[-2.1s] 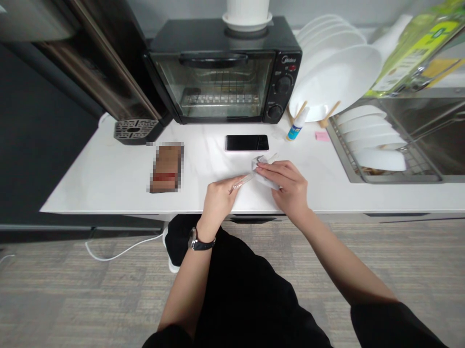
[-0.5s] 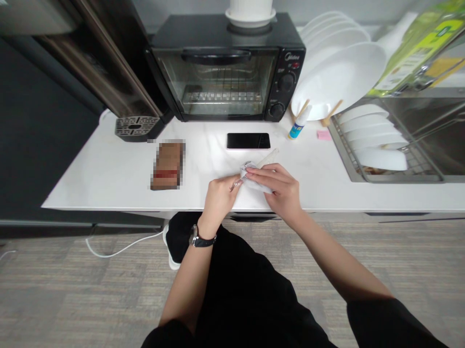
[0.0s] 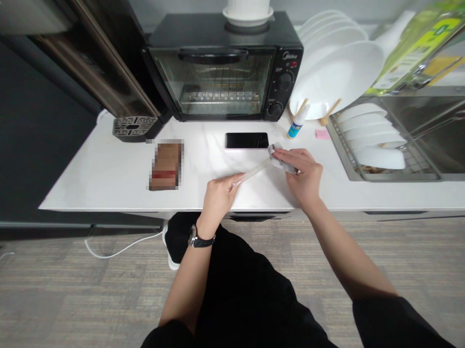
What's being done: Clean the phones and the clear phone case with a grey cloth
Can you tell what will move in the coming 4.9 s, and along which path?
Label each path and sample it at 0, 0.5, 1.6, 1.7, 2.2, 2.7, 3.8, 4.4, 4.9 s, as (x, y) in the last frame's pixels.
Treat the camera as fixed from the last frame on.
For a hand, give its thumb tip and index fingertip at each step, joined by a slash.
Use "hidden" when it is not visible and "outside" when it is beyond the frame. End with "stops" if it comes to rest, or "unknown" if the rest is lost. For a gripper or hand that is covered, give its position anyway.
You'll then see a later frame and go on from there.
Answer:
grey cloth: (280, 158) (274, 163) (255, 171) (264, 165) (274, 160) (241, 180) (275, 160) (258, 169) (240, 183)
left hand: (241, 180)/(249, 179) (241, 180)/(249, 178) (241, 180)/(244, 187) (241, 180)/(248, 181) (242, 179)/(248, 177) (235, 180)/(235, 193) (241, 180)/(248, 177) (241, 178)/(246, 181) (234, 182)/(231, 195)
right hand: (286, 165)/(270, 154) (279, 172)/(264, 157) (268, 179)/(246, 170) (276, 176)/(255, 164) (280, 170)/(264, 154) (245, 183)/(230, 174) (287, 172)/(268, 154) (266, 178)/(248, 162) (252, 184)/(231, 179)

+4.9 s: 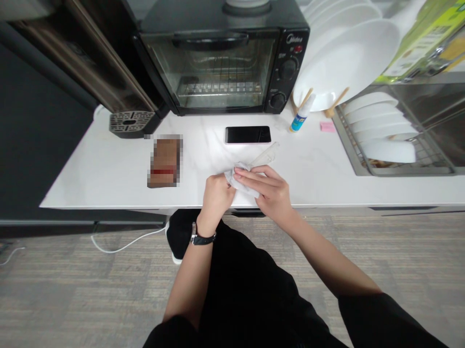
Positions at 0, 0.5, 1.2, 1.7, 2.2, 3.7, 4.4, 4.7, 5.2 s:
grey cloth: (240, 179) (274, 155) (274, 155) (273, 157) (273, 156) (274, 154) (239, 175) (262, 161) (298, 153)
clear phone case: (256, 162) (254, 167) (254, 168) (254, 167) (253, 167) (254, 167) (256, 163) (250, 170) (252, 168)
left hand: (234, 178)/(232, 192) (243, 175)/(248, 174) (243, 175)/(249, 173) (242, 175)/(248, 171) (242, 174)/(247, 172) (243, 175)/(249, 173) (235, 178)/(234, 191) (243, 175)/(248, 176) (242, 175)/(240, 171)
right hand: (253, 181)/(231, 176) (286, 166)/(265, 151) (284, 169)/(268, 147) (282, 170)/(263, 148) (281, 173)/(261, 153) (283, 172)/(262, 150) (250, 181)/(227, 177) (278, 171)/(251, 159) (301, 157)/(289, 142)

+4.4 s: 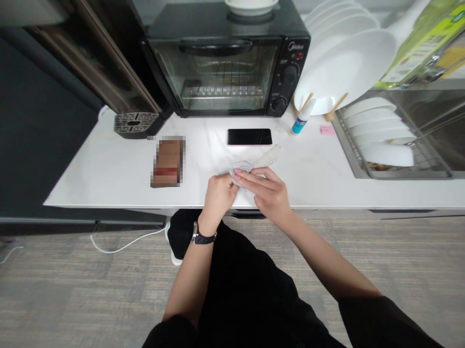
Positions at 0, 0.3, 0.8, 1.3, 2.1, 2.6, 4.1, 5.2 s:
grey cloth: (240, 176) (264, 163) (298, 155) (294, 153) (261, 179) (268, 172) stops
clear phone case: (257, 164) (252, 171) (254, 169) (244, 158) (247, 172) (251, 171) stops
left hand: (236, 179)/(235, 191) (244, 176)/(249, 177) (243, 176)/(242, 172) (243, 159)/(243, 153) (247, 172)/(263, 163) (250, 171)/(263, 165) stops
right hand: (251, 182)/(229, 178) (279, 172)/(253, 160) (301, 159)/(290, 144) (294, 153)/(289, 146) (271, 187)/(255, 176) (281, 180)/(265, 167) (282, 177)/(267, 164) (276, 176)/(267, 167)

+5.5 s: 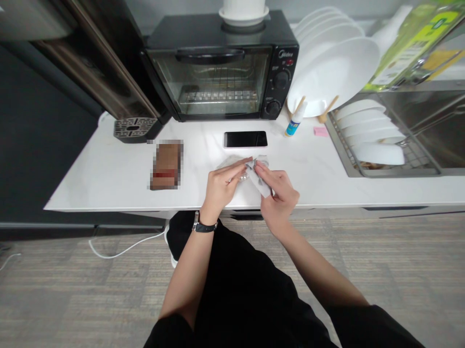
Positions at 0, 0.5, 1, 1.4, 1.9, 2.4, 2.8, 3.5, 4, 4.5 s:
grey cloth: (258, 175) (248, 176) (261, 171) (253, 178) (253, 177) (261, 171) (253, 175) (270, 169) (241, 178) (258, 171)
right hand: (265, 180)/(253, 166) (258, 187)/(241, 183) (271, 177)/(257, 168) (262, 188)/(244, 173) (270, 182)/(248, 179) (268, 178)/(261, 165) (263, 187)/(247, 171) (277, 175)/(273, 163) (250, 192)/(236, 185) (269, 178)/(258, 168)

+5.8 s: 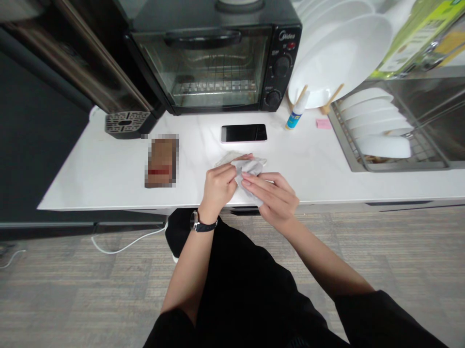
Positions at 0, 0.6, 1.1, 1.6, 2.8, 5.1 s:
grey cloth: (249, 175) (262, 167) (247, 175) (263, 167) (263, 169) (270, 170)
left hand: (241, 170)/(245, 182) (243, 170)/(253, 160) (243, 171)/(250, 174) (244, 170)/(254, 163) (242, 171)/(255, 164) unknown
right hand: (258, 191)/(242, 180) (275, 177)/(258, 162) (256, 191)/(239, 178) (271, 175)/(255, 168) (280, 182)/(260, 168) (271, 173)/(261, 165)

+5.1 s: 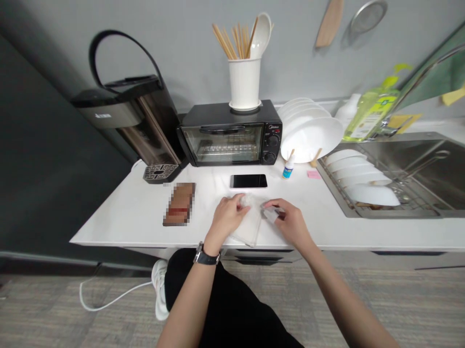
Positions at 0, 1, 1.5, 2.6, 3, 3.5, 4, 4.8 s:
grey cloth: (271, 213) (272, 200) (240, 219) (263, 203) (239, 222) (270, 212) (265, 200) (257, 220)
right hand: (273, 216)/(263, 208) (277, 203)/(262, 198) (248, 222)/(233, 227) (263, 202)/(251, 199) (242, 221)/(230, 222) (272, 212)/(258, 210) (264, 199)/(256, 198) (255, 221)/(245, 224)

